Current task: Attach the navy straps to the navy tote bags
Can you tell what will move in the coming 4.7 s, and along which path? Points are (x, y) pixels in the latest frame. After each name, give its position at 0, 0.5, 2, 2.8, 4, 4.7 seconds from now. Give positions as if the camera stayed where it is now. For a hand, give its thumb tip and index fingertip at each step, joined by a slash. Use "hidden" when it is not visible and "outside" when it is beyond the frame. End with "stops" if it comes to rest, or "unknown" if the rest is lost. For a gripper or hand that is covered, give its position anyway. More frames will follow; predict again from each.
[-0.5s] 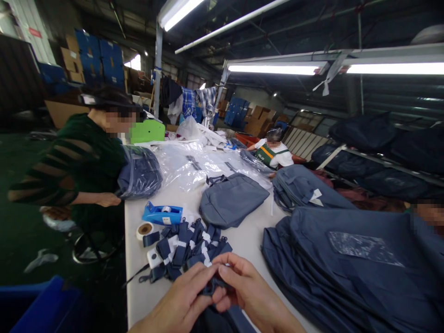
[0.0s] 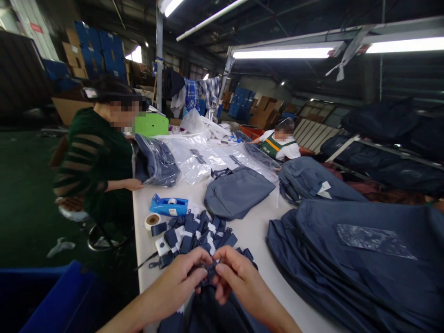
folded navy strap with clips: (209, 272) (211, 266) (195, 275) (184, 289) (194, 295) (195, 297)
navy zippered tote bag: (212, 313) (223, 326) (218, 331) (208, 327) outside outside
left hand: (206, 271)/(214, 272) (204, 273)/(210, 275) (186, 278)/(193, 280) (180, 290)/(184, 296) (187, 300)/(190, 306) (190, 303)/(191, 309)
right hand: (213, 261)/(213, 265) (211, 263)/(213, 260) (209, 275)/(205, 281) (208, 288)/(202, 300) stops

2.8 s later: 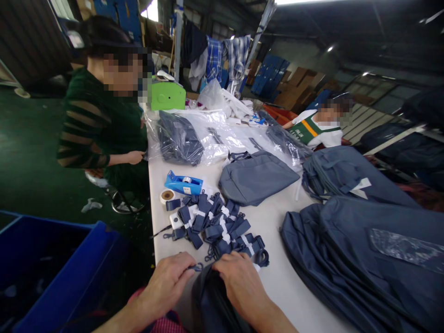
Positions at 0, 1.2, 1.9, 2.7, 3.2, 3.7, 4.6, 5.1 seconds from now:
folded navy strap with clips: (196, 268) (206, 275) (207, 276) (214, 283) (267, 332) outside hidden hidden
navy zippered tote bag: (219, 305) (220, 313) (226, 316) outside outside outside outside outside
left hand: (193, 268)/(197, 274) (199, 279)/(202, 284) (202, 281)/(202, 287) (219, 254)/(223, 249) (220, 237)/(215, 235) outside outside (258, 332)/(254, 326)
right hand: (221, 272)/(214, 280) (220, 275)/(211, 279) (220, 273)/(211, 279) (188, 330)/(187, 274) (236, 277)/(220, 296) outside/(272, 317) outside unknown

